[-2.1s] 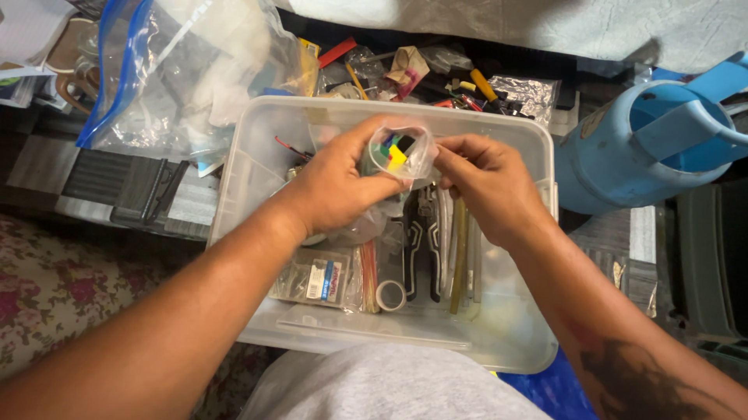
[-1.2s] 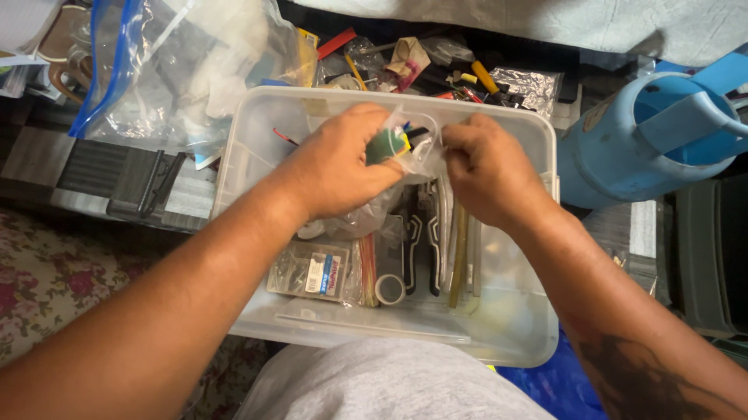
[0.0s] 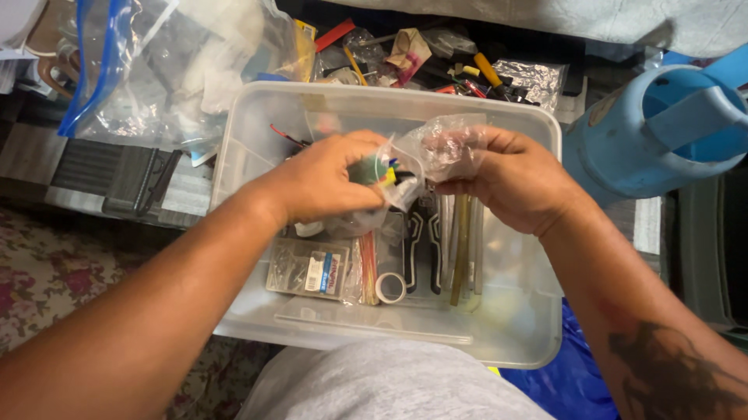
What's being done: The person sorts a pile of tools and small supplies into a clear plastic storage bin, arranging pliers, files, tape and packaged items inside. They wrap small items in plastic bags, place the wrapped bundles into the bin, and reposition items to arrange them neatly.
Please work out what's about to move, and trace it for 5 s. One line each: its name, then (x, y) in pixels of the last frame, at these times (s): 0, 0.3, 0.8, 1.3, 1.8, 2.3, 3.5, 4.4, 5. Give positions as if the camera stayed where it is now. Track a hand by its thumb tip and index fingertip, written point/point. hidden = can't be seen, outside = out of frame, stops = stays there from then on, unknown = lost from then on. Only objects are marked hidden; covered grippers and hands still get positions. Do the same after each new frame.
small zip bag of colored heat-shrink tubes: (381, 174) (370, 164) (370, 166) (349, 153) (312, 135) (325, 133) (356, 135) (433, 173) (410, 164)
narrow clear plastic bag: (446, 147) (430, 138) (434, 136) (422, 124) (426, 108) (432, 123) (423, 124) (449, 133) (437, 135)
red and black heat-shrink tubes: (403, 175) (389, 165) (389, 163) (368, 148) (332, 122) (348, 124) (379, 128) (457, 176) (436, 162)
green heat-shrink tube: (366, 171) (356, 163) (354, 167) (337, 154) (294, 128) (304, 126) (335, 132) (410, 169) (392, 164)
blue heat-shrink tube: hidden hidden hidden hidden (302, 116) (319, 113) (355, 118) hidden hidden
left hand: (379, 197)/(393, 166) (368, 186)/(374, 168) (369, 186)/(378, 165) (352, 174)/(361, 142) (324, 163)/(331, 144) (334, 163)/(344, 151) (363, 176)/(371, 135) (430, 211)/(462, 152) (406, 197)/(411, 161)
right hand: (457, 155)/(438, 142) (463, 132)/(447, 133) (438, 149)/(460, 134) (453, 150)/(458, 108) (505, 114)/(499, 118) (484, 124)/(459, 116) (446, 144)/(443, 132) (476, 162)/(463, 136) (449, 164)/(440, 146)

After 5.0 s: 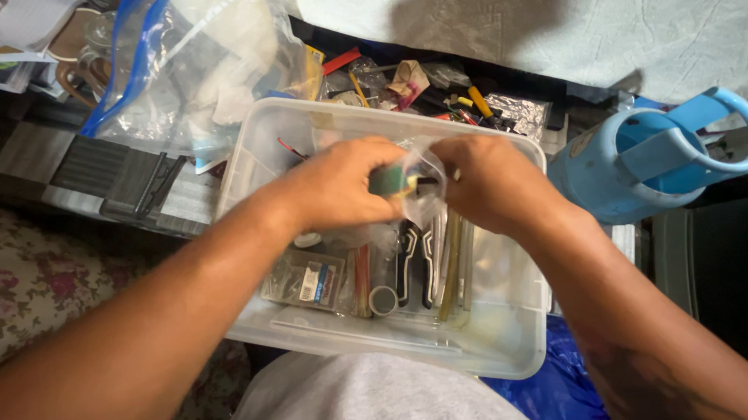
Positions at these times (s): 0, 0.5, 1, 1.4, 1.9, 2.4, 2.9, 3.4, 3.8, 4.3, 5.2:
small zip bag of colored heat-shrink tubes: (403, 182) (366, 170) (375, 135) (363, 121) (365, 129) (373, 140) (376, 147) (374, 148) (380, 150) (400, 172) (404, 178)
narrow clear plastic bag: (428, 157) (408, 161) (417, 133) (411, 116) (383, 84) (384, 90) (376, 97) (368, 105) (372, 108) (386, 146) (400, 146)
red and black heat-shrink tubes: (427, 181) (382, 161) (391, 121) (379, 108) (386, 117) (387, 132) (401, 131) (420, 101) (444, 88) (448, 78) (412, 129)
green heat-shrink tube: (387, 181) (348, 170) (357, 138) (342, 126) (354, 136) (365, 144) (378, 147) (373, 143) (381, 142) (395, 169) (407, 174)
blue heat-shrink tube: hidden (368, 152) (371, 116) (358, 104) (375, 108) (381, 120) hidden hidden hidden hidden hidden
left hand: (398, 211)/(404, 179) (370, 206)/(366, 174) (386, 173)/(384, 154) (380, 160)/(376, 133) (393, 167)/(372, 137) (395, 174)/(373, 134) (378, 182)/(373, 124) (370, 183)/(366, 129) (376, 186)/(372, 130) (394, 199)/(391, 136) (398, 201)/(397, 148)
right hand: (438, 185)/(431, 168) (436, 173)/(431, 159) (418, 181)/(439, 100) (446, 132)/(452, 94) (391, 132)/(387, 113) (388, 153)/(391, 135) (404, 148)/(405, 136) (458, 99)/(457, 95) (497, 71)/(499, 74) (491, 59)/(498, 59) (431, 139)/(426, 123)

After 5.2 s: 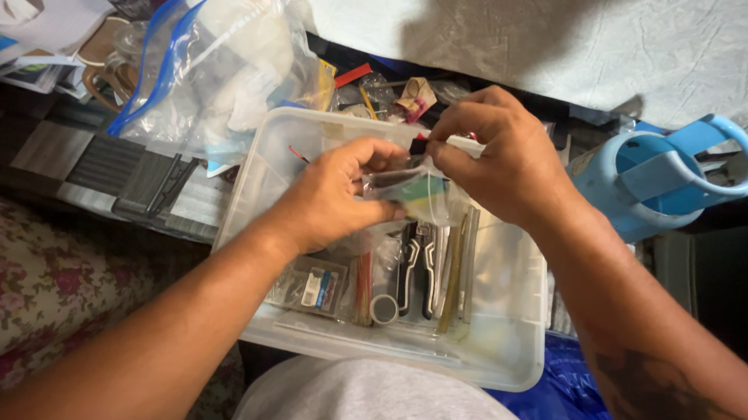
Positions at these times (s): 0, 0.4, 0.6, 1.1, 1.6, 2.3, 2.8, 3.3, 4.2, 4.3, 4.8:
small zip bag of colored heat-shrink tubes: (411, 191) (416, 198) (414, 196) (402, 187) (393, 174) (364, 139) (359, 174) (328, 144) (373, 114) (375, 116) (379, 133)
narrow clear plastic bag: (409, 161) (408, 164) (405, 162) (406, 148) (398, 112) (455, 109) (427, 89) (419, 84) (417, 152) (421, 155) (427, 154)
red and black heat-shrink tubes: (421, 146) (421, 142) (417, 145) (421, 117) (402, 119) (433, 153) (394, 146) (376, 129) (382, 184) hidden hidden
green heat-shrink tube: (415, 188) (418, 194) (414, 192) (403, 182) (396, 171) (348, 130) (349, 168) (316, 141) (355, 106) (358, 110) (366, 126)
blue heat-shrink tube: hidden hidden hidden (427, 180) (419, 169) (351, 114) (351, 154) (315, 125) (357, 81) (363, 82) (371, 99)
left hand: (405, 213)/(406, 162) (400, 215)/(408, 166) (401, 212)/(409, 164) (388, 203)/(398, 153) (376, 189)/(399, 139) (361, 179)/(371, 142) (360, 206)/(375, 169) (330, 174)/(342, 148) (373, 149)/(387, 126) (371, 153)/(386, 132) (375, 167)/(386, 150)
right hand: (439, 155)/(434, 141) (443, 144)/(445, 140) (437, 147)/(440, 137) (450, 110)/(452, 107) (424, 127)/(419, 120) (501, 103)/(496, 96) (495, 64)/(483, 61) (483, 92)/(481, 63) (428, 144)/(425, 131) (428, 149)/(425, 136) (426, 166)/(426, 147)

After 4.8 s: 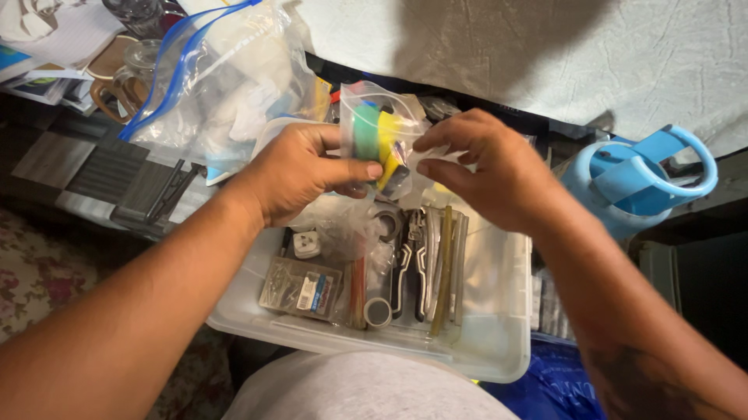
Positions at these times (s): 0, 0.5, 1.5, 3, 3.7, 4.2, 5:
small zip bag of colored heat-shrink tubes: (378, 138) (381, 149) (358, 137) (375, 154) (368, 148) (364, 150) (331, 132)
narrow clear plastic bag: (423, 157) (416, 163) (409, 138) hidden (408, 129) (407, 147) (402, 153)
green heat-shrink tube: (366, 132) (375, 145) (451, 58) hidden hidden (414, 179) (393, 187)
blue heat-shrink tube: (370, 106) (380, 118) (341, 127) (362, 139) (425, 89) (421, 158) (417, 157)
left hand: (374, 169)/(384, 155) (380, 184)/(388, 159) (363, 181)/(370, 152) (376, 186)/(377, 146) (366, 190)/(373, 153) (363, 193)/(371, 153) (343, 167)/(339, 133)
right hand: (422, 169)/(421, 152) (408, 132)/(413, 116) (499, 50)/(507, 46) (377, 130)/(382, 114) (457, 72)/(465, 71) (417, 134)/(416, 127) (432, 127)/(437, 122)

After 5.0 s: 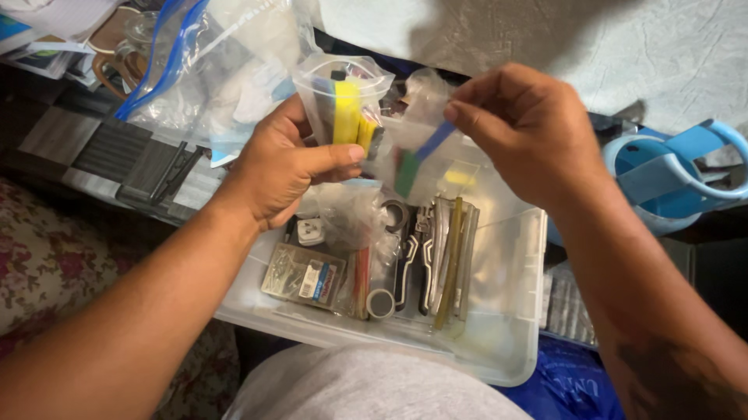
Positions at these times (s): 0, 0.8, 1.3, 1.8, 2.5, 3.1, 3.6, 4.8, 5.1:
small zip bag of colored heat-shrink tubes: (344, 112) (289, 100) (108, 27) (198, 101) (235, 116) (250, 139) hidden hidden hidden
narrow clear plastic bag: (418, 138) (338, 79) (146, 133) (214, 152) (247, 167) (250, 184) hidden hidden hidden
green heat-shrink tube: (407, 174) (257, 158) (146, 146) (220, 157) hidden hidden hidden hidden hidden
blue heat-shrink tube: (434, 142) (266, 135) (146, 130) hidden hidden hidden hidden hidden hidden
left hand: (354, 150)/(352, 113) (318, 130)/(331, 89) (170, 66)/(177, 43) (226, 112)/(212, 89) (264, 135)/(227, 111) (268, 143)/(246, 121) (266, 134)/(248, 113) (347, 99)/(342, 95) (340, 99)/(335, 96)
right hand: (453, 111)/(458, 105) (359, 52)/(361, 47) (301, 12)/(295, 5) (309, 98)/(307, 99) (308, 132)/(312, 132) (354, 129)/(353, 131) (462, 99)/(461, 97) (482, 123)/(492, 117) (469, 143)/(483, 127)

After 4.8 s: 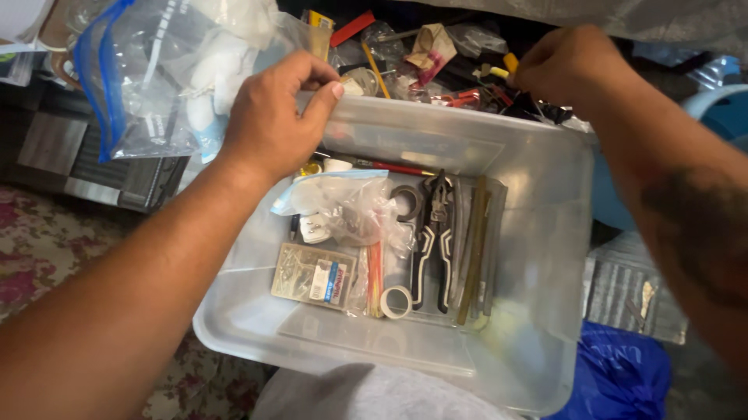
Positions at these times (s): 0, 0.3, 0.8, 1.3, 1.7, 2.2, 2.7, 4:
small bundle of colored clips: (505, 77) (497, 75) (495, 70) (322, 15) (211, 36) (173, 106) (208, 186) hidden
left hand: (338, 87)/(331, 80) (328, 88)/(323, 83) (326, 89)/(324, 81) (294, 39)/(305, 25) (188, 44)/(203, 32) (156, 79)/(162, 68) (225, 201)/(201, 157) (311, 93)/(304, 57)
right hand: (515, 86)/(527, 75) (497, 108)/(514, 84) (499, 80)/(515, 61) (332, 41)/(343, 39) (204, 72)/(225, 61) (182, 111)/(197, 80) (274, 93)/(288, 81) (530, 47)/(534, 53)

